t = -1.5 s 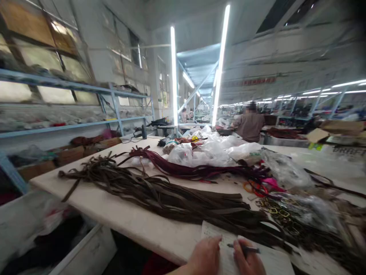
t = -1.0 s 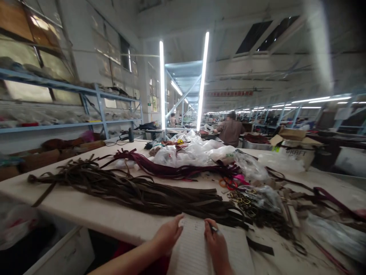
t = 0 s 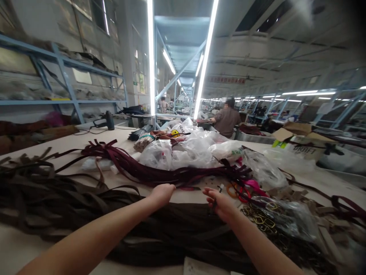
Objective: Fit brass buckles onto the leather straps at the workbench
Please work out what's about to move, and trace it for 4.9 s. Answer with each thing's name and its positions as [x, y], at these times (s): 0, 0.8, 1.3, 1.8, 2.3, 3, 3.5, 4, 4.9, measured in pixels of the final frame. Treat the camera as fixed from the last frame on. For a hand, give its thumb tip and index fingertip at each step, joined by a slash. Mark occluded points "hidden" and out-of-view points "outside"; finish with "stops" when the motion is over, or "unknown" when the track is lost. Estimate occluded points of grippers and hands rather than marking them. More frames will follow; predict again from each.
ballpoint pen: [216, 199] [195, 185] [198, 187] [193, 186] [193, 188] [192, 184] stops
left hand: [171, 191]/[173, 191] [184, 189]/[183, 190] [178, 182]/[177, 183] [180, 185]/[182, 185] [178, 177]/[178, 176] [180, 184]/[180, 184] [178, 177]/[178, 178] [182, 182]/[179, 185] [177, 182]/[176, 181]
right hand: [208, 193]/[206, 189] [188, 185]/[189, 183] [191, 186]/[189, 184] [187, 181]/[188, 183] [186, 185]/[189, 185] [186, 180]/[187, 182] [184, 183]/[185, 183] [185, 179]/[188, 182] [185, 182]/[187, 184]

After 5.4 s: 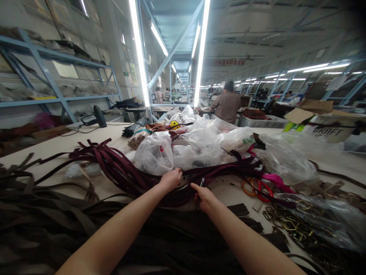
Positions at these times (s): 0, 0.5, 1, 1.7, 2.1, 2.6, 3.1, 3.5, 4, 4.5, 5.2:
ballpoint pen: [201, 188] [201, 191] [229, 225] outside outside outside outside outside outside outside outside
bundle of maroon leather straps: [160, 187] [163, 194] [161, 190] [156, 265] stops
left hand: [183, 176]/[181, 176] [183, 174]/[178, 174] [184, 190]/[182, 179] [202, 263]/[199, 247] outside outside outside outside outside outside outside

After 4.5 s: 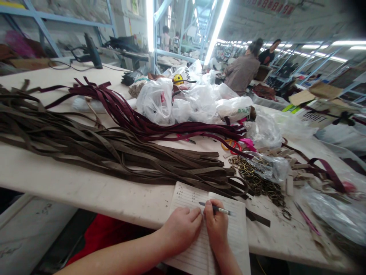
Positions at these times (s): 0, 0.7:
left hand: [200, 226]/[203, 219] [132, 186]/[136, 179]

